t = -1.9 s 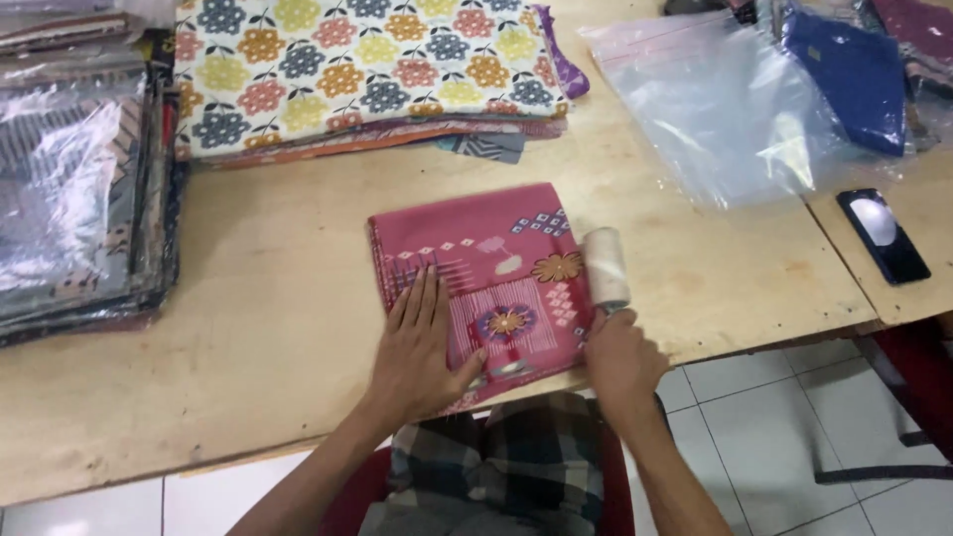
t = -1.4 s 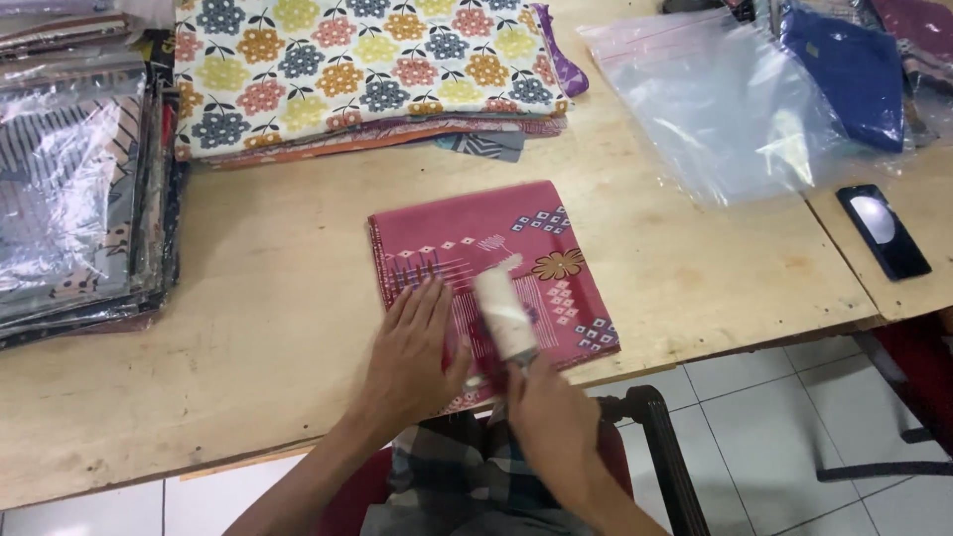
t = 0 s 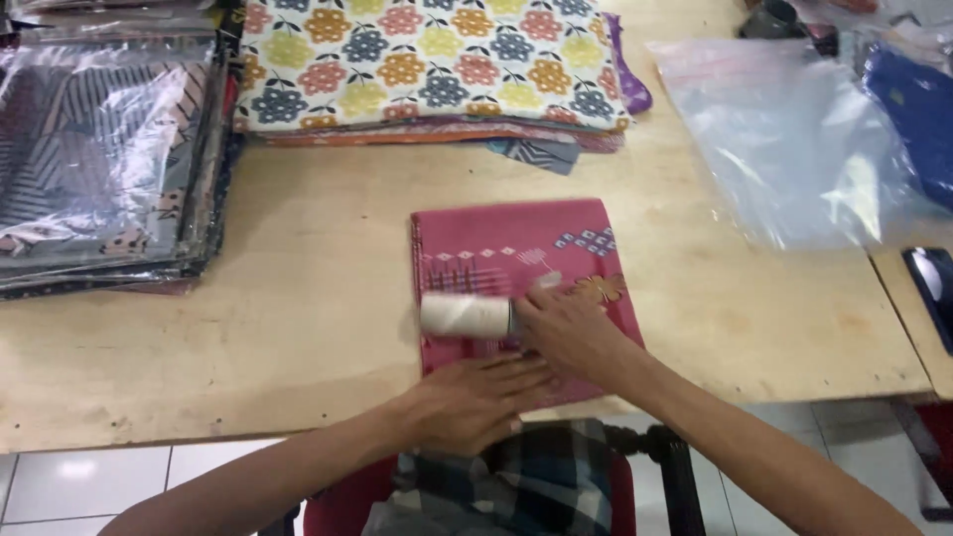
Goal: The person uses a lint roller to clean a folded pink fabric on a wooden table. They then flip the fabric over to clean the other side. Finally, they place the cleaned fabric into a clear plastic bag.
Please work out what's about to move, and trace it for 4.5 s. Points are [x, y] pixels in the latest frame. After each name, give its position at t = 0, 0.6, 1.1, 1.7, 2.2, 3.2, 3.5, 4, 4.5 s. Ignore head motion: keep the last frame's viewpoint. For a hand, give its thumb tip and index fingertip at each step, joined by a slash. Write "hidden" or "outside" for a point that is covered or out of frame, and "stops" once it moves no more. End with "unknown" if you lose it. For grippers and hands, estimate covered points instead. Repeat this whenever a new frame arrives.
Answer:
lint roller: [494, 317] [481, 211] [537, 251] [544, 255] [554, 200] [610, 230] [619, 206] [608, 326] [618, 210]
left hand: [527, 429]/[562, 388] [519, 420]/[560, 383] [543, 404]/[573, 387] [560, 411]/[602, 374] [569, 419]/[607, 378] [604, 406]/[643, 371] [608, 413]/[644, 372] [618, 421]/[653, 373] [613, 415]/[655, 369]
right hand: [532, 327]/[526, 313] [504, 224]/[508, 220] [554, 269]/[555, 251] [582, 270]/[568, 257] [573, 216]/[575, 207] [635, 252]/[638, 252] [625, 225]/[637, 226] [643, 340]/[628, 322] [640, 239]/[641, 232]

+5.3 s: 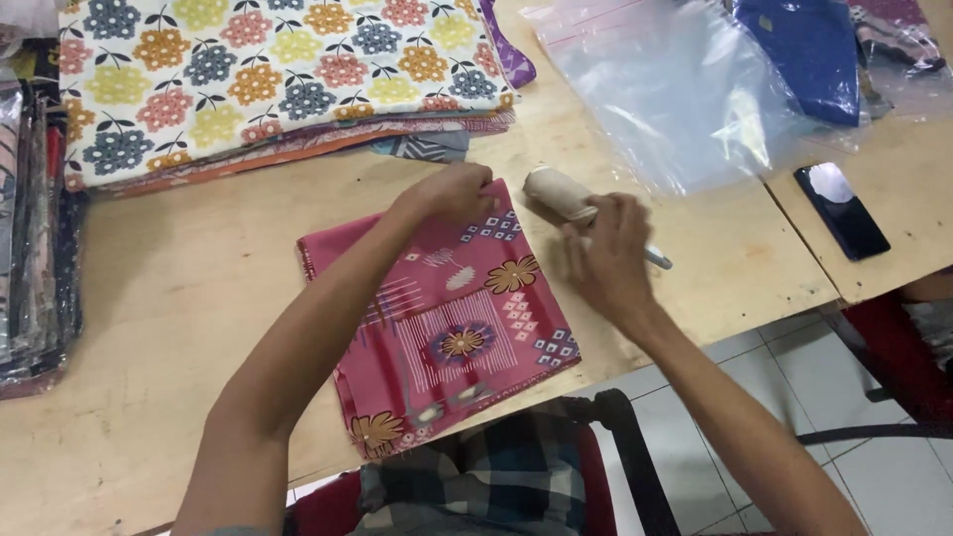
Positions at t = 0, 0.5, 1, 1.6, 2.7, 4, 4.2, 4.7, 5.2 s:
folded pink patterned fabric: [436, 316] [412, 291] [398, 112] [436, 303] [439, 315] stops
lint roller: [587, 216] [575, 232] [575, 232] [575, 232] [536, 286] [466, 230] [395, 325] [373, 220] [470, 259]
left hand: [495, 207]/[481, 193] [402, 166]/[409, 166] [159, 92]/[168, 84] [346, 436]/[349, 421] [458, 418]/[479, 406] [502, 415]/[533, 371] [503, 423]/[544, 384] [500, 428]/[542, 390] [488, 410]/[514, 382]
right hand: [564, 229]/[583, 207] [506, 286]/[522, 298] [550, 146]/[531, 138] [553, 385]/[503, 363] [560, 310]/[562, 293] [495, 242]/[496, 244] [446, 325]/[430, 313] [404, 236]/[408, 227] [494, 276]/[498, 271]

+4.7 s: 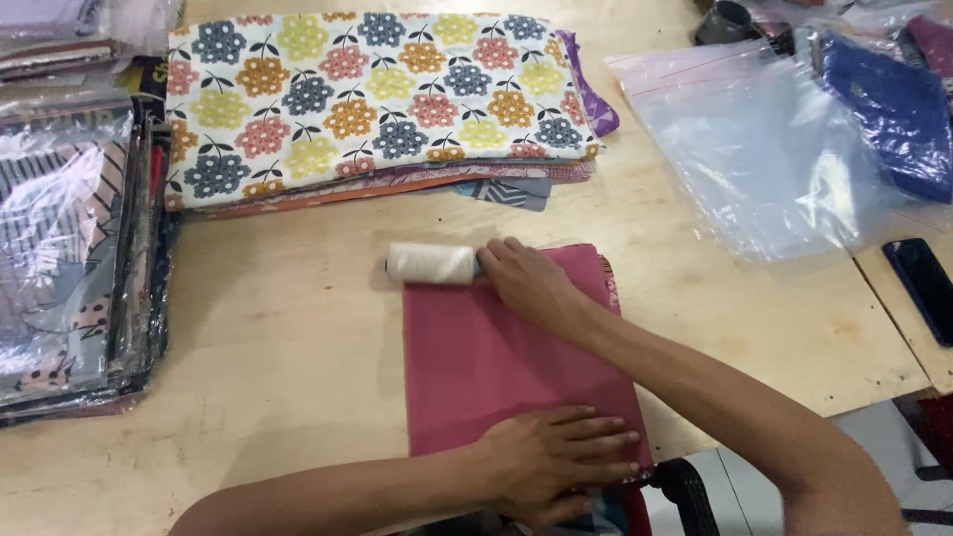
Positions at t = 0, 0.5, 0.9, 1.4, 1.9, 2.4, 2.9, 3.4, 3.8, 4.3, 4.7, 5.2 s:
folded pink patterned fabric: [518, 366] [518, 366] [518, 366] [518, 366] [518, 366] [522, 387] [531, 387] stops
lint roller: [463, 265] [562, 315] [590, 382] [622, 243] [694, 239] stops
left hand: [590, 505]/[637, 469] [584, 488]/[607, 456] [597, 510]/[636, 467] [620, 509]/[651, 477] [626, 384]/[632, 377] [596, 264]/[609, 268] [612, 256]/[622, 264] [575, 312]/[573, 278] [530, 332]/[521, 288] [512, 349]/[492, 296] [518, 427]/[516, 362] outside/[479, 467]
right hand: [485, 280]/[489, 271] [579, 333]/[583, 328] [630, 395]/[614, 381] [622, 262]/[638, 270] [688, 318]/[705, 305] [649, 449]/[649, 452] [657, 459]/[662, 480] [608, 395]/[612, 354] [578, 346]/[594, 301] [568, 333]/[592, 289] [557, 407]/[566, 348] [614, 480]/[594, 445]

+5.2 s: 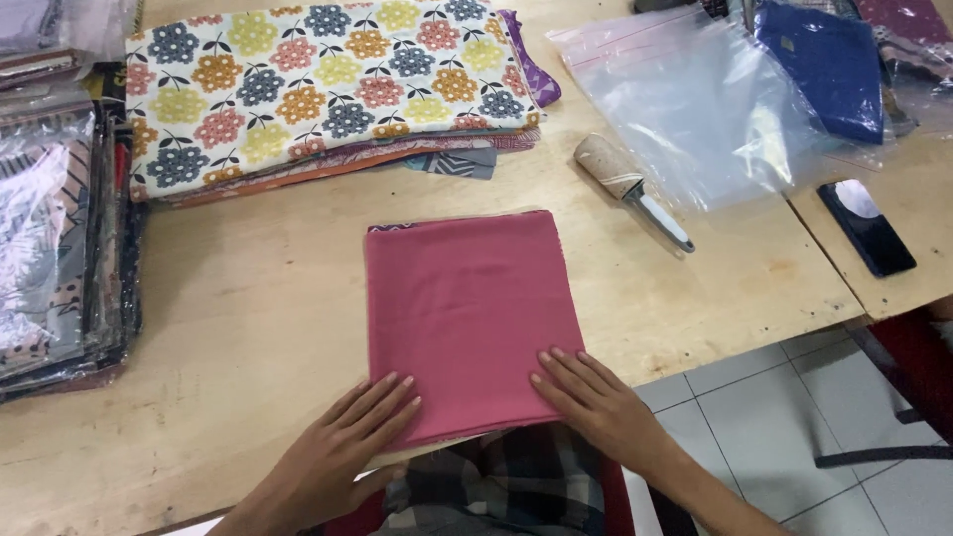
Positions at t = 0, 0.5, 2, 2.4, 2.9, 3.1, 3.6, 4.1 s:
folded pink patterned fabric: [474, 328] [474, 322] [483, 297] stops
left hand: [403, 470]/[424, 402] [428, 460]/[434, 378] [467, 263]/[432, 223] [486, 316]/[465, 263] [553, 292]/[524, 242] [642, 224]/[633, 188] [705, 95]/[687, 67] [674, 91]/[657, 65]
right hand: [558, 411]/[531, 377] [580, 377]/[563, 360] [504, 243]/[516, 205] [506, 311]/[501, 268] [556, 299]/[537, 268] [648, 222]/[637, 201] [781, 142]/[804, 133] [775, 143]/[804, 135]

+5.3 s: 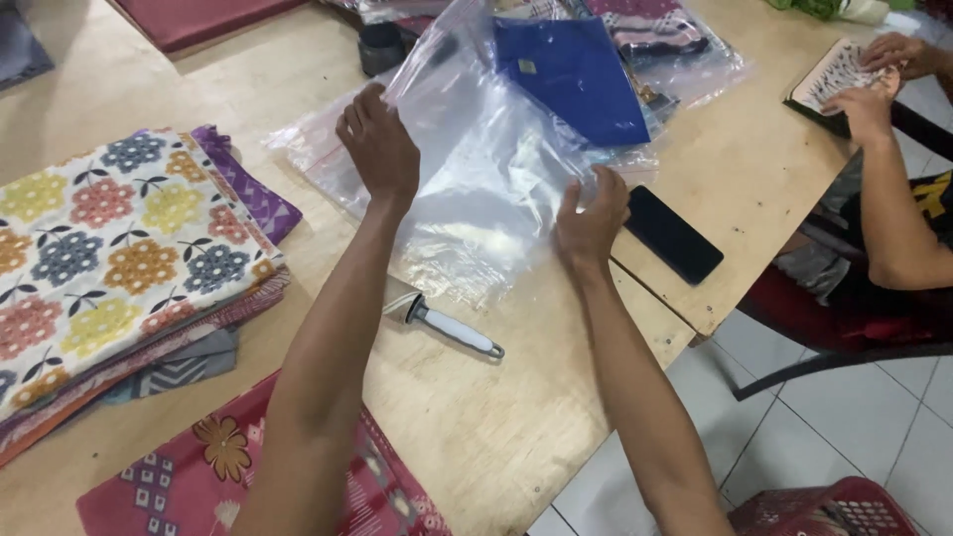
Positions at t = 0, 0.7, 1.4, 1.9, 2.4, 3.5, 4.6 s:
folded pink patterned fabric: [276, 484] [276, 484] [276, 484] [276, 484] [300, 514] [317, 511] [420, 464]
lint roller: [415, 308] [415, 308] [372, 265] [346, 215] stops
clear plastic zip bag: [469, 156] [179, 411] outside outside outside outside outside
left hand: [388, 106]/[381, 92] outside outside outside outside outside outside
right hand: [581, 175]/[597, 163] [489, 276]/[489, 253] [394, 302]/[411, 296] [323, 371]/[337, 336] [332, 510]/[385, 466] [362, 484]/[385, 466] [333, 402]/[323, 378]

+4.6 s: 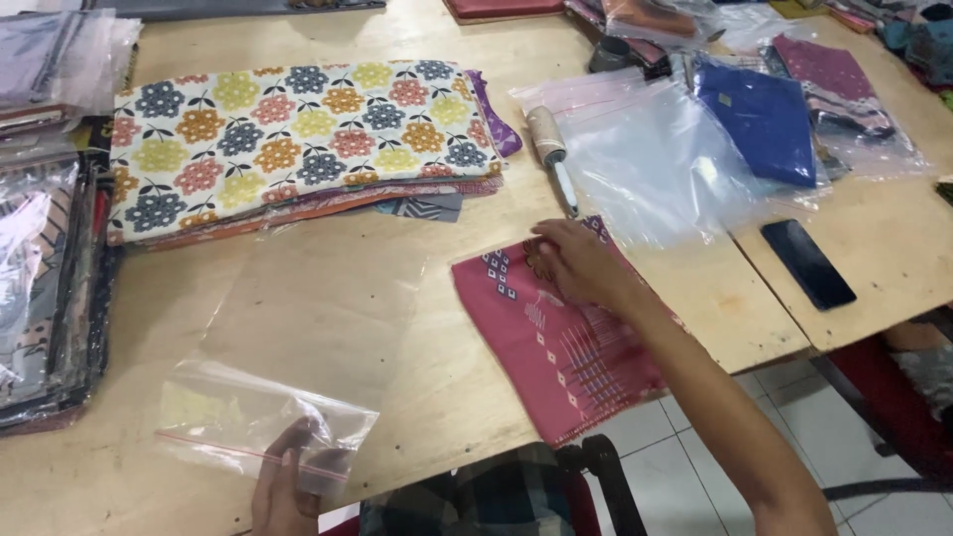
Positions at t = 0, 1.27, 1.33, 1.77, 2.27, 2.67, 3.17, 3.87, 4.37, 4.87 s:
folded pink patterned fabric: [566, 328] [577, 330] [576, 329] [581, 319] [577, 308] [586, 313] [573, 315] [570, 314] [566, 319] [564, 321]
right hand: [544, 245]/[534, 235] [539, 229]/[564, 244] [541, 229]/[567, 242] [548, 218]/[565, 209] [613, 349]/[615, 319] [534, 424]/[547, 393] [545, 436]/[539, 419] [514, 414]/[521, 409] [483, 413]/[505, 354] [572, 304]/[573, 276]

